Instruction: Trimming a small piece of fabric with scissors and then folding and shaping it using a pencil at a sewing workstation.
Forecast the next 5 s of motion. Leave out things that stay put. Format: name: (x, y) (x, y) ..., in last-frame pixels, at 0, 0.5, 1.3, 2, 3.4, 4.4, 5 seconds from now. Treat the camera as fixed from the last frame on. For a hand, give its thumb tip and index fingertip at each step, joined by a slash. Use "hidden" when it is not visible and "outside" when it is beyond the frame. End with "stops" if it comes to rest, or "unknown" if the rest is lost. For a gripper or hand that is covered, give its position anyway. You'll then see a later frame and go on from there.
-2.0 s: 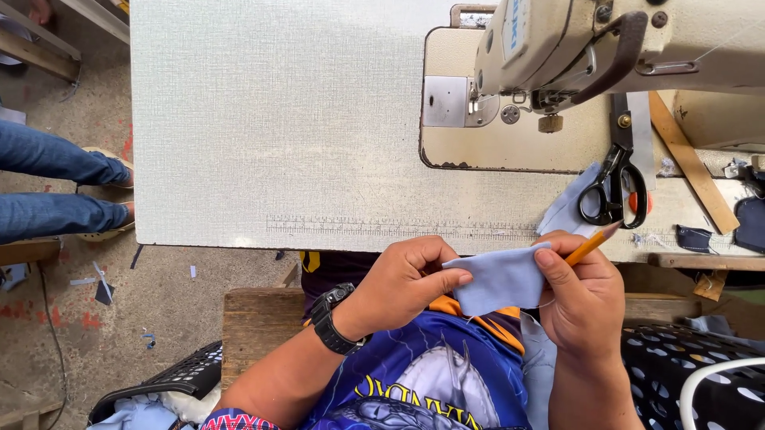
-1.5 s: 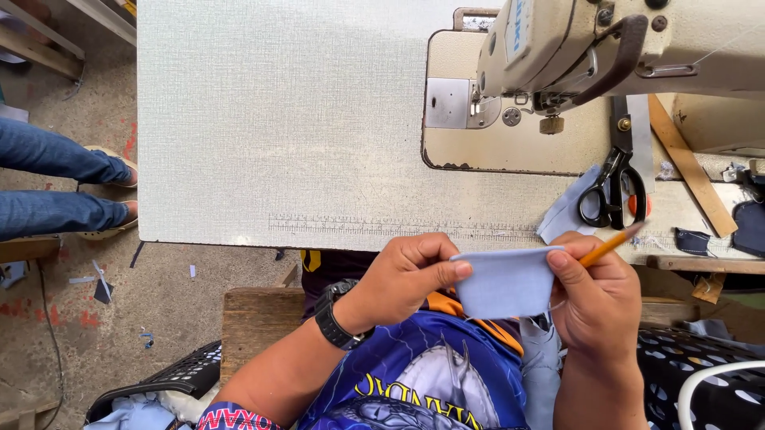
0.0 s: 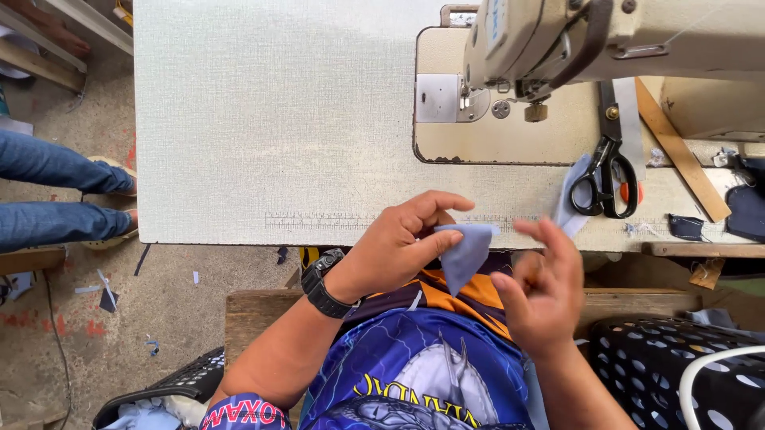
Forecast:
light blue fabric piece: (466, 252) (506, 243) (609, 111) stops
light blue fabric piece: (568, 203) (568, 203) (554, 212) (467, 227) (496, 242) (461, 260) (461, 282)
yellow pencil: (548, 266) (545, 255) (609, 168) (559, 165) (577, 152) stops
black-handled scissors: (607, 158) (607, 158) (622, 158) (644, 145) stops
left hand: (456, 235)/(470, 204) (481, 210)/(489, 176) (523, 239)/(523, 248) (450, 223)/(463, 218) (477, 252)/(485, 239) (473, 251)/(479, 228) (484, 273)/(483, 260)
right hand: (490, 273)/(526, 229) (517, 252)/(523, 265) (588, 180)/(628, 153) (571, 179)/(570, 166) (482, 246)/(489, 252) (471, 304)/(475, 283) (497, 260)/(499, 275)

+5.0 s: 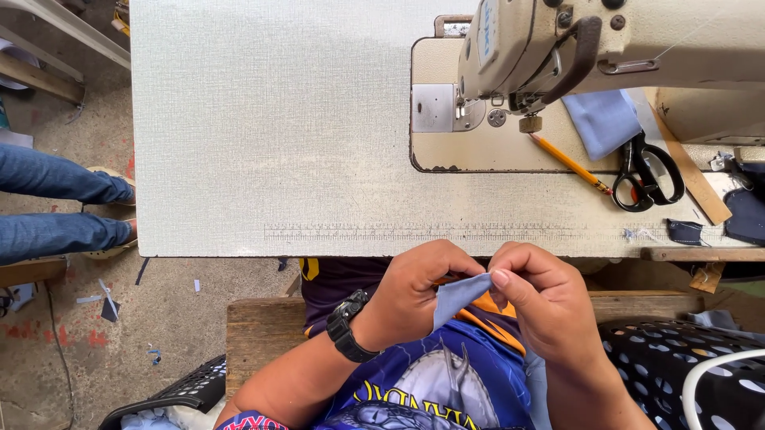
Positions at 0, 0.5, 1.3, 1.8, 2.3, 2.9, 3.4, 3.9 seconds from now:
light blue fabric piece: (459, 295) (451, 302) (453, 278) (492, 292) (498, 282) (485, 263) (479, 269) (483, 281)
left hand: (482, 286)/(481, 273) (479, 289)/(486, 273) (465, 256)/(470, 250) (476, 292)/(474, 288) (479, 285)/(475, 287) (474, 265)/(483, 266) (469, 258)/(472, 277) (488, 275)/(484, 281)
right hand: (495, 273)/(497, 288) (492, 293)/(487, 282) (439, 330)/(467, 295) (509, 269)/(505, 261) (506, 252)/(498, 239) (499, 277)/(499, 245) (503, 253)/(490, 251) (490, 254)/(472, 241)

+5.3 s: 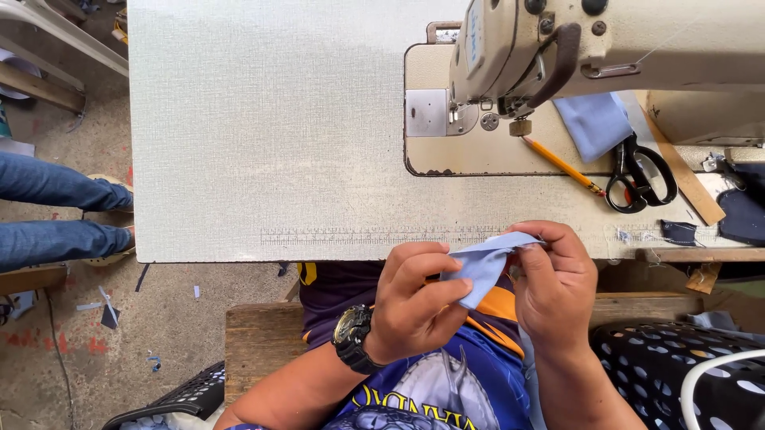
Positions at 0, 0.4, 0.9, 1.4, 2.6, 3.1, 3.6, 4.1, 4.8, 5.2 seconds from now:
light blue fabric piece: (483, 263) (486, 278) (478, 276) (460, 285) (487, 306) (484, 306) (479, 311) (479, 302) (482, 258) (468, 277)
left hand: (462, 291)/(466, 286) (479, 271)/(484, 262) (466, 269)/(463, 265) (468, 272)/(469, 261) (472, 288)/(487, 270) (460, 293)/(475, 291) (476, 296)/(481, 285) (477, 274)/(468, 274) (454, 269)/(454, 272) (454, 276)/(454, 275)
right hand: (526, 241)/(518, 233) (493, 273)/(505, 246) (503, 267)/(500, 259) (480, 305)/(484, 293) (502, 295)/(505, 269) (480, 299)/(502, 270) (491, 301)/(488, 293) (521, 305)/(495, 304) (511, 266)/(510, 261) (507, 269)/(489, 231)

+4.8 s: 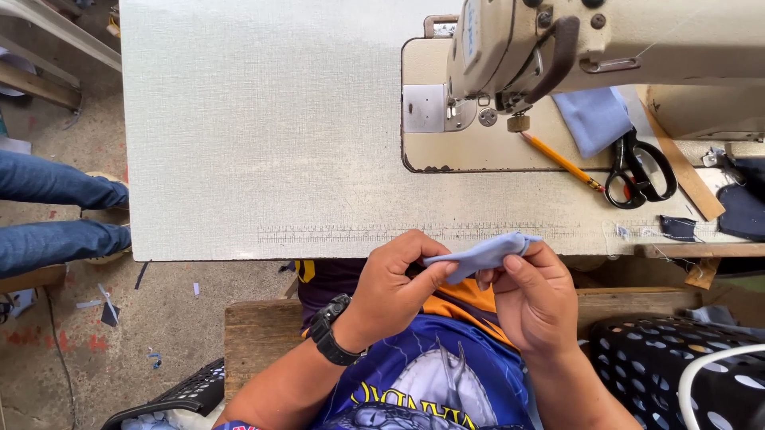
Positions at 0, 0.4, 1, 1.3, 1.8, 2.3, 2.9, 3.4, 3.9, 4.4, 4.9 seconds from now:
light blue fabric piece: (480, 254) (466, 274) (470, 263) (468, 273) (476, 285) (456, 273) (431, 233) (445, 250) (458, 272) (458, 286) (466, 281)
yellow pencil: (563, 161) (563, 161) (563, 161) (563, 161) (563, 161) (563, 161) (549, 179) (490, 278) (491, 313) (491, 314) (499, 312)
left hand: (452, 266)/(451, 269) (451, 273)/(452, 272) (438, 253)/(430, 259) (447, 279)/(441, 250) (468, 287)/(448, 292) (465, 280)/(465, 271) (407, 195)/(428, 200) (421, 209)/(445, 226) (451, 240)/(469, 255) (445, 241)/(476, 251) (460, 250)/(462, 256)
right hand: (510, 263)/(508, 258) (505, 266)/(487, 227) (515, 246)/(527, 228) (504, 263)/(517, 240) (496, 271)/(496, 277) (471, 271)/(472, 276) (553, 195)/(558, 189) (495, 292)/(486, 271) (481, 303)/(480, 281) (489, 310)/(485, 292) (488, 299)/(489, 293)

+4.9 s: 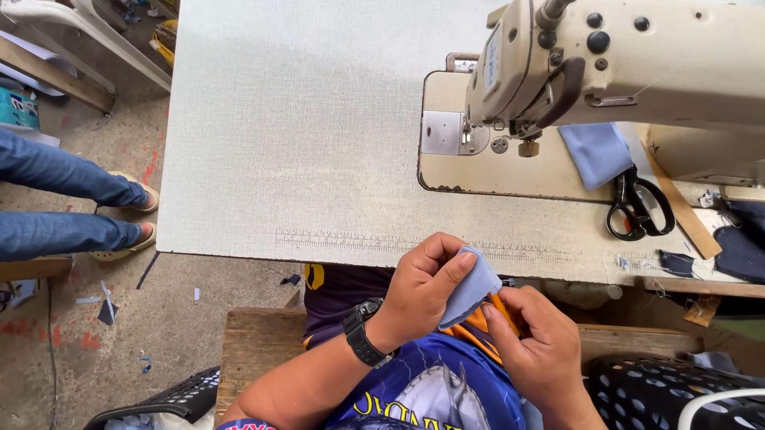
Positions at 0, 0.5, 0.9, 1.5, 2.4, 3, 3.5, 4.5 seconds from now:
light blue fabric piece: (472, 287) (470, 288) (471, 287) (468, 292) (466, 293) (447, 285) (453, 288) (476, 286)
yellow pencil: (503, 312) (498, 311) (488, 303) (488, 310) (481, 301) (533, 271) (497, 267) (548, 260)
left hand: (468, 255)/(469, 262) (469, 261)/(471, 263) (471, 262)/(460, 282) (468, 263)/(455, 282) (463, 266)/(467, 274) (451, 253)/(458, 260) (458, 268)/(449, 276) (449, 287)/(449, 289)
right hand: (491, 307)/(493, 301) (487, 302)/(487, 298) (483, 304)/(486, 300) (480, 305)/(489, 300) (473, 304)/(479, 302) (509, 283)/(506, 263) (473, 275)/(470, 267) (514, 249)/(510, 269)

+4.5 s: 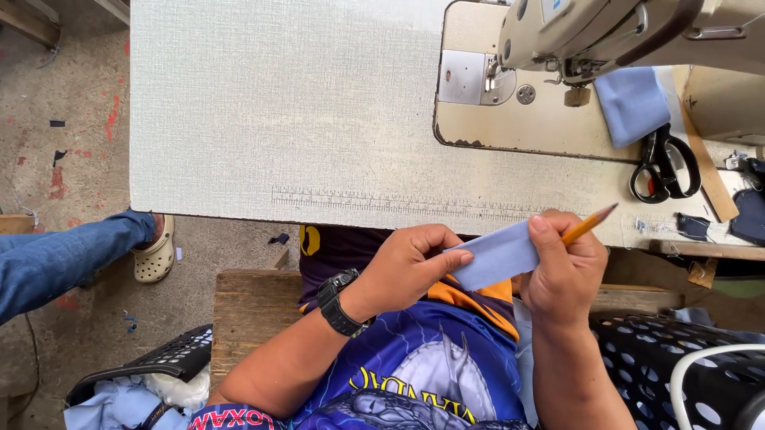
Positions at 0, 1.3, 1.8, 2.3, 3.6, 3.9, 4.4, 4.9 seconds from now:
light blue fabric piece: (495, 254) (447, 220) (496, 222) (463, 175) (488, 218) (486, 223) (476, 249) (481, 259)
yellow pencil: (583, 228) (514, 219) (566, 195) (508, 228) hidden hidden hidden hidden
left hand: (467, 255)/(466, 257) (453, 209)/(447, 204) (455, 220)/(449, 221) (435, 182)/(437, 196) (463, 208)/(476, 192) (475, 211)/(482, 204) (474, 218)/(477, 210) (481, 221)/(491, 218)
right hand: (537, 215)/(532, 237) (482, 223)/(489, 194) (528, 183)/(529, 168) (523, 242)/(515, 224) (514, 242)/(503, 224) (515, 246)/(500, 230) (495, 250)/(491, 240) (495, 257)/(494, 246)

